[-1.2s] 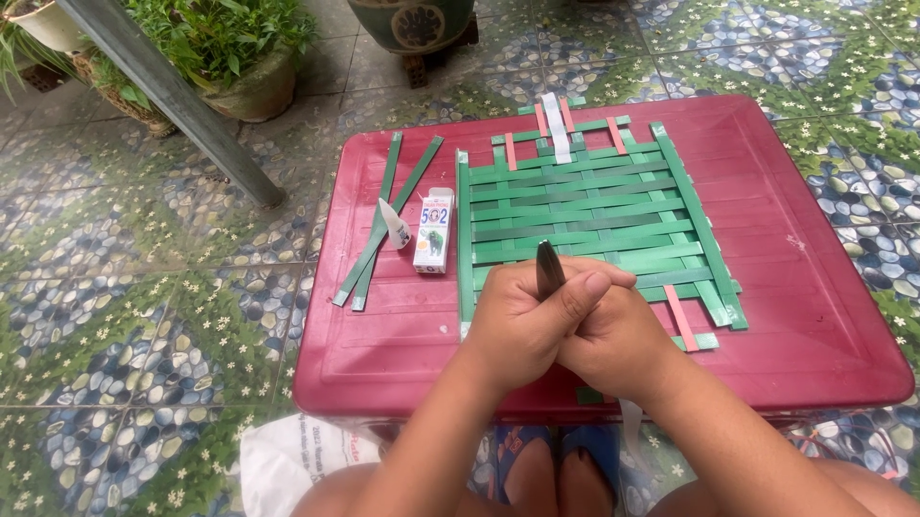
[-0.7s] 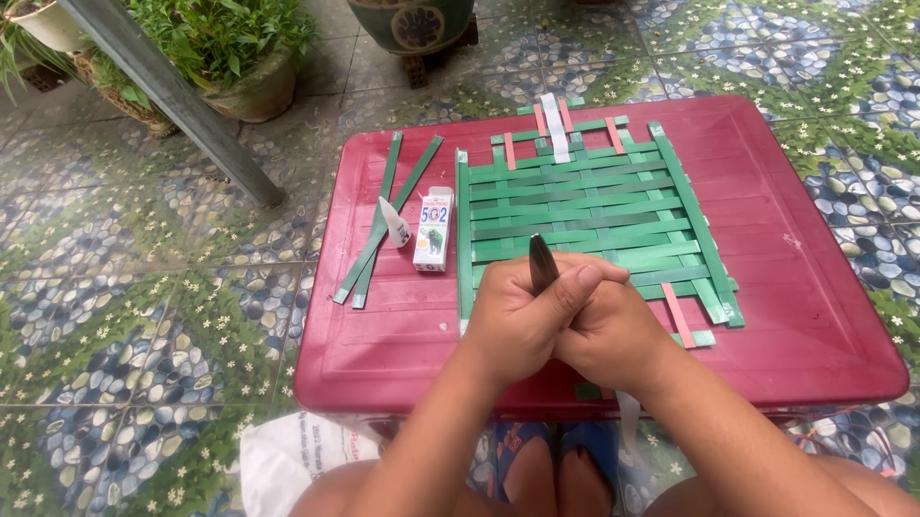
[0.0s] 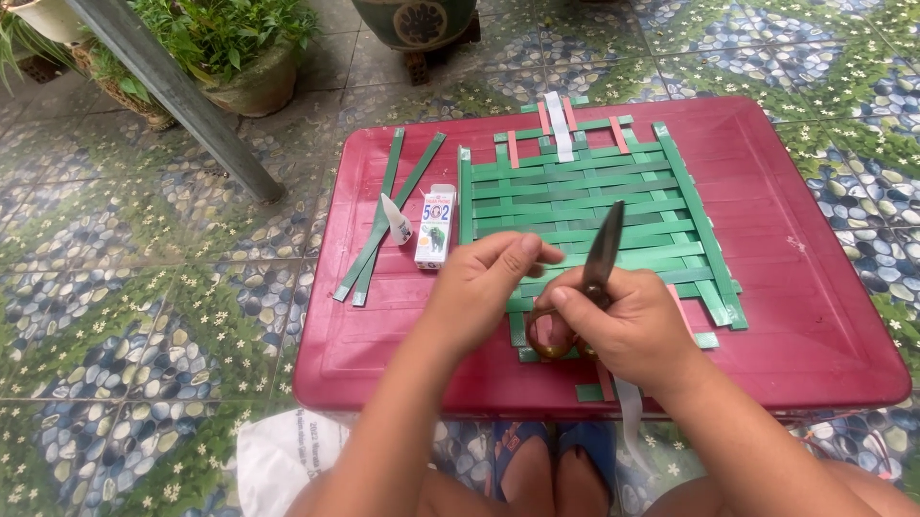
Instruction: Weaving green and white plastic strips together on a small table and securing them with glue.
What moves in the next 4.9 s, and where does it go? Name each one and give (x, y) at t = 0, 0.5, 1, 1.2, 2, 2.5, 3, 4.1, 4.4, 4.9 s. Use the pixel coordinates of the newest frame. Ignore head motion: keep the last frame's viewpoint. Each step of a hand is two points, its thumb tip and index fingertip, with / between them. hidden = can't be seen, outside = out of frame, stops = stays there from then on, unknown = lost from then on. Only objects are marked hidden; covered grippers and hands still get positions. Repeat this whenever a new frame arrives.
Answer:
scissors with amber handles: (589, 290) (587, 293) (582, 285) (696, 227) (792, 282) stops
left hand: (538, 241)/(557, 257) (514, 318)/(516, 298) (509, 320)/(513, 297) (512, 313)/(514, 298) (540, 369)/(534, 320) (537, 369)/(535, 331) (535, 358)/(534, 354) (538, 352)/(536, 342) (541, 348)/(538, 333) (530, 359)/(534, 337)
right hand: (557, 294)/(543, 310) (549, 294)/(534, 308) (558, 282)/(542, 295) (668, 223)/(652, 235) (768, 273)/(793, 288) (727, 322)/(721, 267) (702, 341)/(695, 333) (703, 354)/(689, 343) (612, 375)/(598, 364) (587, 375)/(557, 349)

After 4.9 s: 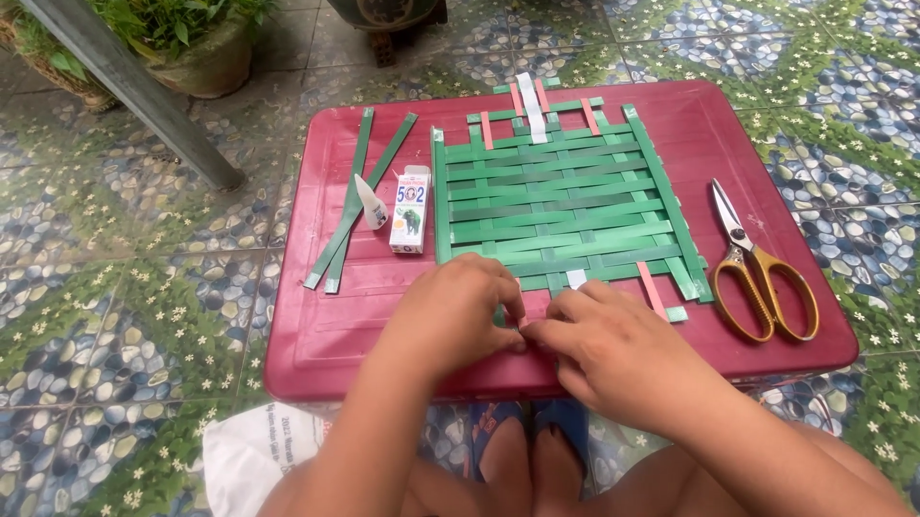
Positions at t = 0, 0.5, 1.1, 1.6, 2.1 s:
left hand: (507, 346)/(510, 324) (490, 333)/(505, 319) (493, 339)/(506, 322) (505, 323)/(511, 314) (510, 318)/(514, 312)
right hand: (563, 360)/(533, 335) (563, 360)/(534, 335) (555, 357)/(535, 335) (548, 361)/(533, 339) (548, 371)/(527, 334)

